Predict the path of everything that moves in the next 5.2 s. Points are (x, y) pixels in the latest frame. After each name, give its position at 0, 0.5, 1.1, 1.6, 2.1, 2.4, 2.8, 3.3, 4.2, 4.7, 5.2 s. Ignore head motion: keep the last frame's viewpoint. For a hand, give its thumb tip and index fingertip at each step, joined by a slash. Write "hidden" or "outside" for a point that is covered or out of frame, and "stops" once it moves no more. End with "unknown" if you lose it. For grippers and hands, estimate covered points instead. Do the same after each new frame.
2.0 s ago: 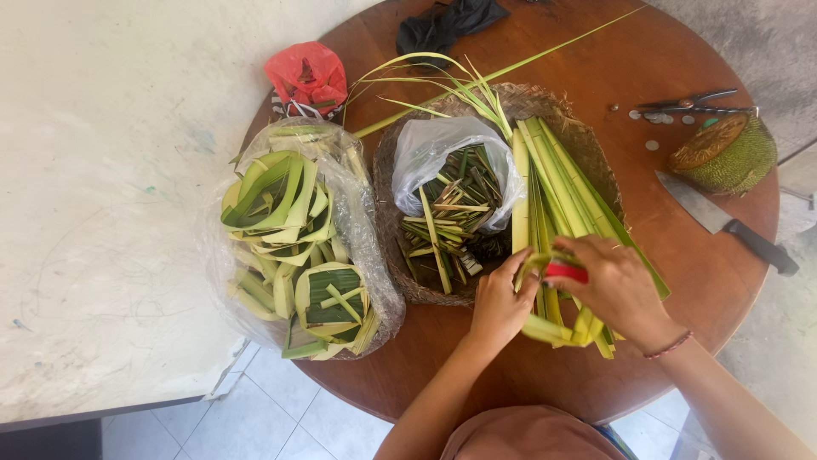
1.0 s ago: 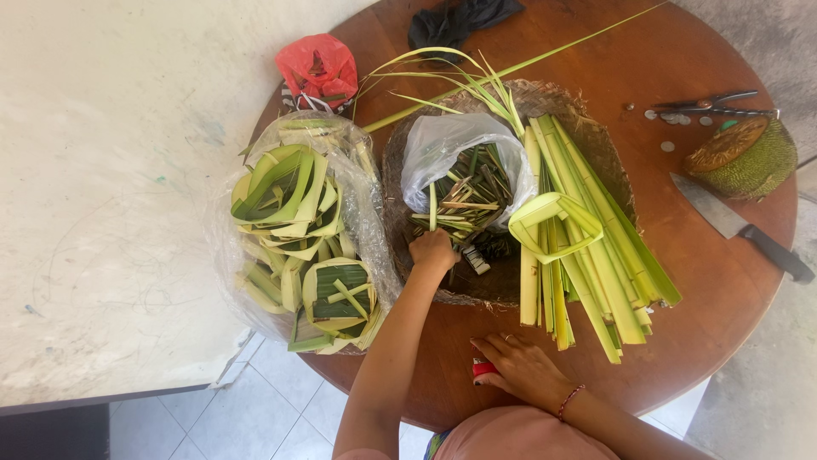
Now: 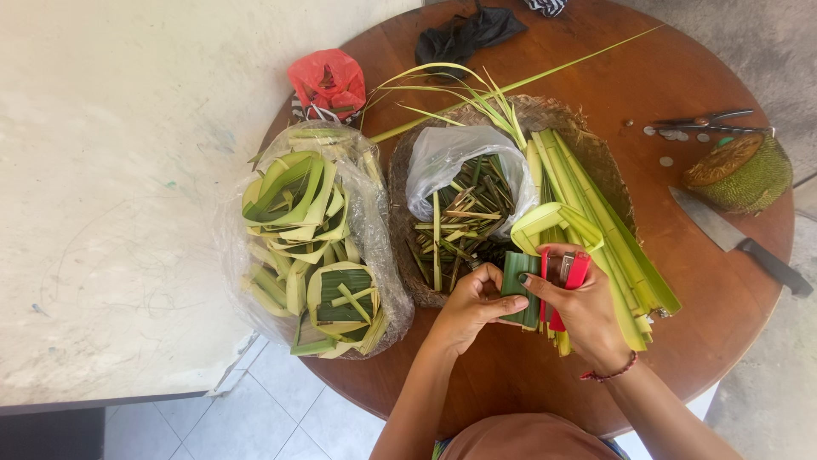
red stapler: (563, 284) (561, 286) (571, 313) (568, 300) (551, 302) (541, 271) (468, 173) (458, 157) (544, 251) (542, 248) (562, 252)
dark green banana leaf piece: (520, 289) (520, 298) (535, 330) (531, 324) (506, 319) (496, 303) (468, 271) (460, 268) (480, 267) (481, 279) (490, 282)
dark green banana leaf piece: hidden hidden hidden hidden hidden hidden hidden hidden (508, 249) (507, 261) (523, 270)
left hand: (523, 299)/(506, 287) (509, 300)/(509, 292) (528, 321)/(532, 318) (529, 326)/(515, 318) (494, 304)/(477, 304) (488, 287)/(477, 280) (466, 264)/(475, 250) (464, 253)/(469, 246) (489, 253)/(493, 245) (502, 265)/(491, 254) (499, 268)/(499, 251)
right hand: (527, 280)/(540, 252) (527, 288)/(532, 253) (542, 317)/(541, 303) (539, 313)/(539, 295) (527, 308)/(520, 291) (508, 288)/(505, 272) (463, 194)/(474, 184) (451, 178)/(460, 165) (523, 264)/(525, 261) (519, 261)/(520, 253) (537, 263)/(539, 251)

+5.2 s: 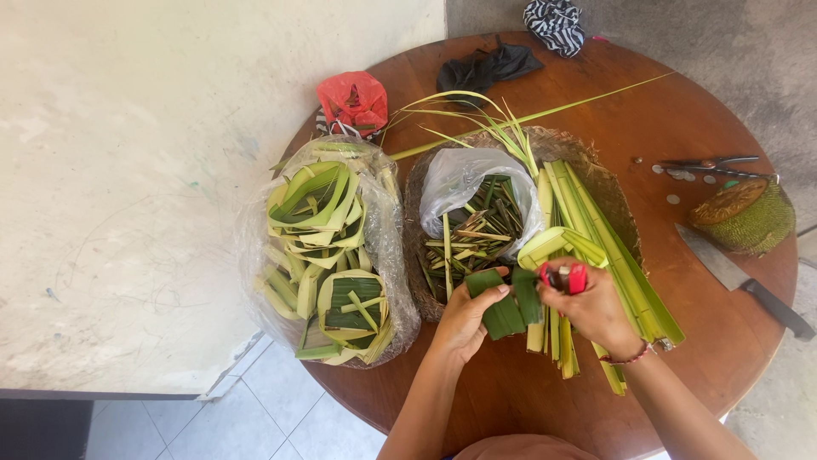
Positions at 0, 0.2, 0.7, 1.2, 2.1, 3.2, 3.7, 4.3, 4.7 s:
red stapler: (564, 279) (586, 283) (560, 301) (561, 301) (558, 302) (558, 306) (556, 313) (541, 315) (542, 312)
dark green banana leaf piece: (494, 303) (498, 303) (495, 309) (505, 311) (499, 313) (496, 323) (488, 316) (505, 327) (507, 326)
dark green banana leaf piece: (526, 294) (548, 285) (523, 311) (529, 315) (526, 316) (527, 324) (514, 316) (535, 340) (537, 341)
left hand: (503, 290)/(504, 273) (499, 296)/(502, 277) (504, 298)/(496, 286) (498, 308)/(494, 299) (490, 305)/(485, 296) (512, 315)/(514, 302) (502, 303)/(498, 300) (522, 316)/(513, 310) (526, 315)/(514, 308)
right hand: (540, 287)/(542, 276) (561, 283)/(561, 274) (534, 306)/(536, 292) (532, 310)/(538, 297) (531, 311)/(536, 300) (532, 315)/(537, 300) (555, 296)/(548, 284) (526, 328)/(522, 299) (528, 322)/(528, 298)

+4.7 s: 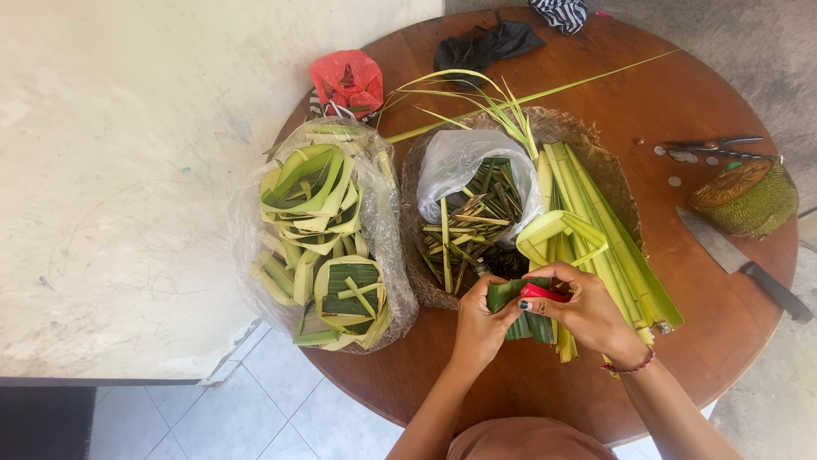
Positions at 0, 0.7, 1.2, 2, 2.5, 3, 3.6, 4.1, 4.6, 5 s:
red stapler: (543, 295) (528, 316) (520, 306) (539, 267) (515, 226) (492, 240) (496, 236) (499, 224) (497, 225) (493, 237)
dark green banana leaf piece: (507, 309) (483, 279) (482, 278) (481, 296) (442, 281) (430, 265) (431, 266) (431, 268) (464, 258) (465, 261)
dark green banana leaf piece: (537, 325) (508, 276) (509, 273) (506, 291) (462, 275) (449, 259) (451, 259) (452, 261) (489, 267) (487, 274)
left hand: (526, 298)/(514, 291) (503, 281)/(483, 269) (504, 279)/(487, 270) (467, 294)/(454, 291) (435, 282)/(438, 263) (419, 263)/(421, 247) (422, 265)/(424, 249) (422, 267)/(425, 249) (458, 257)/(463, 240) (470, 258)/(466, 240)
right hand: (528, 306)/(528, 281) (519, 328)/(522, 299) (511, 312)/(515, 310) (516, 284)/(519, 260) (502, 249)/(503, 232) (508, 246)/(505, 236) (513, 246)/(509, 234) (503, 240)/(505, 227) (485, 251)/(488, 234) (476, 261)/(486, 237)

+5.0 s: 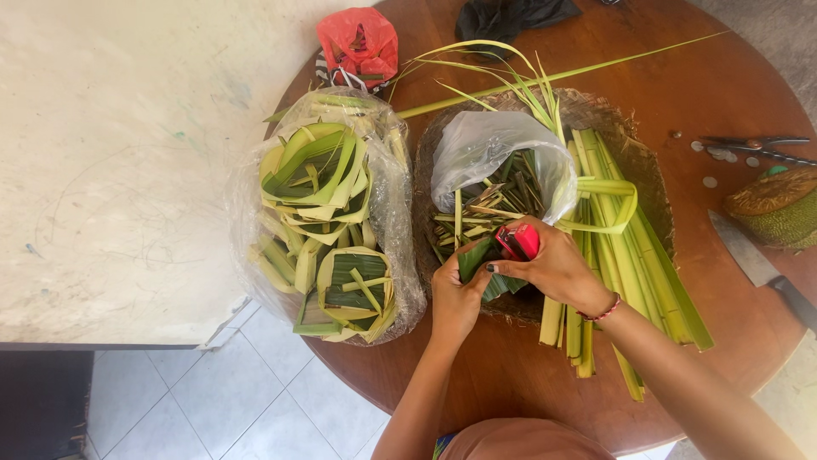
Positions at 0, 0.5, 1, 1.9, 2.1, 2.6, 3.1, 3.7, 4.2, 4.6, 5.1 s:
red stapler: (517, 243) (524, 216) (487, 194) (525, 284) (526, 296) (537, 319) (588, 310) (555, 272) (543, 301) (547, 310) (539, 307)
dark green banana leaf piece: (484, 266) (448, 266) (441, 271) (485, 283) (490, 297) (492, 293) (480, 285) (493, 285) (501, 291) (506, 296) (511, 301)
dark green banana leaf piece: (507, 282) (462, 268) (458, 272) (505, 301) (509, 311) (514, 270) (500, 292) (515, 293) (528, 294) (531, 287) (535, 286)
short pale palm-leaf strip: hidden hidden hidden (478, 266) (479, 277) (488, 280) (483, 280) (490, 284) (503, 287) (510, 291) (519, 290)
short pale palm-leaf strip: hidden hidden hidden (479, 260) (480, 271) (494, 279) (536, 291) (520, 267) (522, 279) (528, 284) (530, 295)
left hand: (490, 263)/(486, 243) (443, 265)/(441, 253) (436, 269)/(429, 260) (497, 280)/(498, 271) (501, 283)/(503, 279) (499, 289)/(508, 287) (479, 275)/(487, 278) (506, 292)/(508, 271) (512, 297)/(514, 291) (518, 301)/(520, 284) (519, 303)/(524, 281)
right hand: (496, 268)/(509, 241) (522, 235)/(535, 217) (489, 211)/(494, 189) (515, 282)/(516, 262) (528, 294)/(517, 274) (544, 316)/(523, 290) (545, 303)/(558, 296) (519, 280)/(531, 276) (544, 305)/(534, 283) (549, 314)/(535, 299) (539, 308)/(534, 306)

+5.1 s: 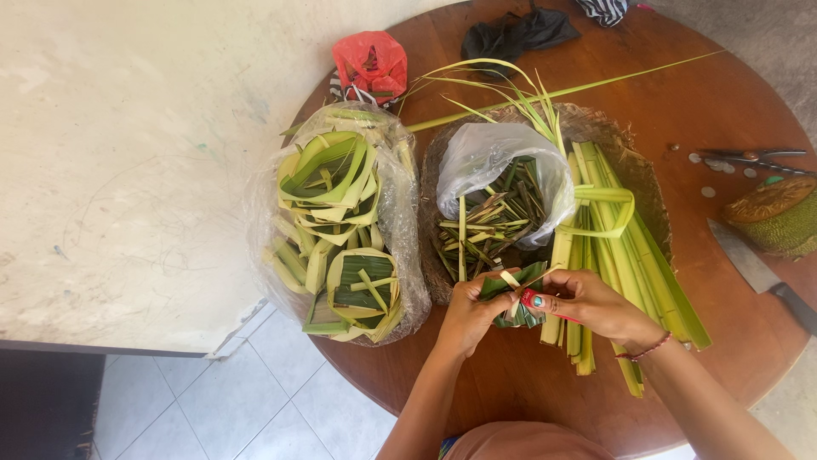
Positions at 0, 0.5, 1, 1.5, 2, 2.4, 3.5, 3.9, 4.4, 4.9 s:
red stapler: (535, 302) (592, 299) (770, 274) outside (735, 271) (710, 272) (668, 281) (634, 286) (610, 297) (573, 297)
square folded palm-leaf frame: (597, 212) (597, 212) (613, 212) (662, 194) (658, 251) (644, 252) (608, 251) (572, 271) (544, 285) (523, 284)
dark green banana leaf piece: (508, 295) (527, 278) (683, 243) (738, 238) (641, 249) (636, 257) (586, 260) (561, 277) (535, 284) (521, 288)
dark green banana leaf piece: (531, 281) (553, 279) (714, 246) (775, 243) (673, 252) (660, 262) (614, 263) (586, 276) (560, 281) (542, 273)
short pale palm-leaf strip: (516, 285) (537, 269) (693, 240) (754, 235) (654, 241) (654, 250) (600, 256) (572, 271) (548, 281) (533, 285)
short pale palm-leaf strip: (526, 289) (546, 267) (712, 243) (774, 240) (670, 246) (664, 255) (611, 255) (585, 271) (558, 278) (538, 284)
left hand: (515, 297)/(520, 276) (527, 273)/(535, 272) (590, 222)/(625, 202) (642, 161)/(642, 159) (608, 221)/(599, 199) (621, 252)/(600, 217) (588, 254)/(583, 229) (559, 273)/(559, 254) (530, 289)/(518, 275) (515, 296)/(498, 289)
right hand: (535, 302)/(531, 302) (595, 265)/(573, 271) (730, 256)/(761, 257) (788, 261)/outside (691, 262)/(720, 252) (671, 265)/(698, 257) (620, 274)/(646, 257) (591, 280)/(618, 269) (576, 283)/(599, 279) (552, 293)/(574, 277)

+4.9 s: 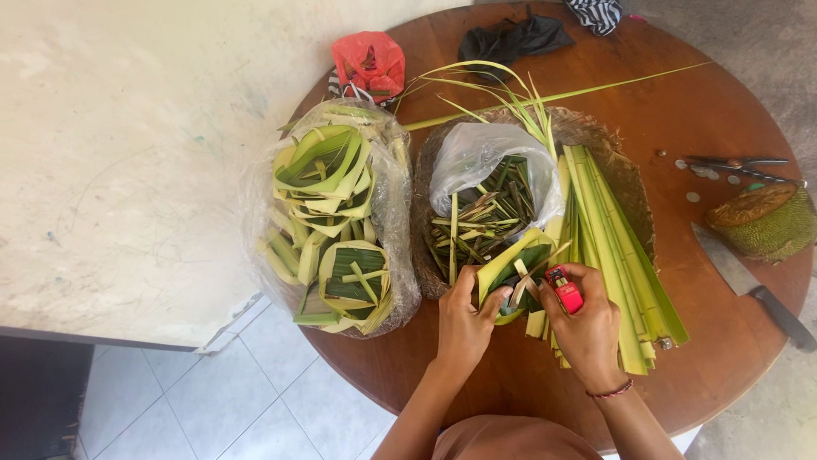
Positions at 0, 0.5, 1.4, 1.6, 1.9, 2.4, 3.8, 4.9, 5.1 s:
red stapler: (564, 291) (585, 295) (566, 280) (569, 273) (568, 273) (544, 295) (570, 295) (513, 302) (509, 304)
square folded palm-leaf frame: (516, 275) (502, 277) (493, 279) (497, 282) (501, 286) (504, 288) (497, 277) (502, 324) (499, 322)
dark green banana leaf piece: (514, 281) (513, 296) (490, 279) (491, 281) (493, 283) (498, 286) (488, 276) (489, 314) (486, 312)
dark green banana leaf piece: (535, 267) (536, 288) (515, 271) (514, 270) (516, 274) (517, 271) (509, 272) hidden hidden
short pale palm-leaf strip: (526, 279) (534, 293) (495, 275) (503, 278) (499, 280) (509, 292) (499, 270) hidden hidden
short pale palm-leaf strip: (531, 277) (530, 296) (507, 270) (510, 273) (507, 275) (502, 297) (508, 267) hidden hidden
left hand: (508, 288)/(492, 281) (469, 268)/(481, 269) (481, 278)/(473, 268) (479, 277)/(479, 264) (490, 287)/(479, 266) (493, 294)/(473, 282) (475, 286)/(473, 284) (487, 318)/(484, 284) (491, 319)/(490, 287)
right hand: (545, 287)/(566, 271) (553, 296)/(565, 265) (526, 284)/(553, 258) (528, 283)/(551, 259) (527, 283)/(550, 258) (537, 305)/(540, 277) (573, 263)/(554, 272) (519, 315)/(496, 283) (529, 310)/(498, 282)

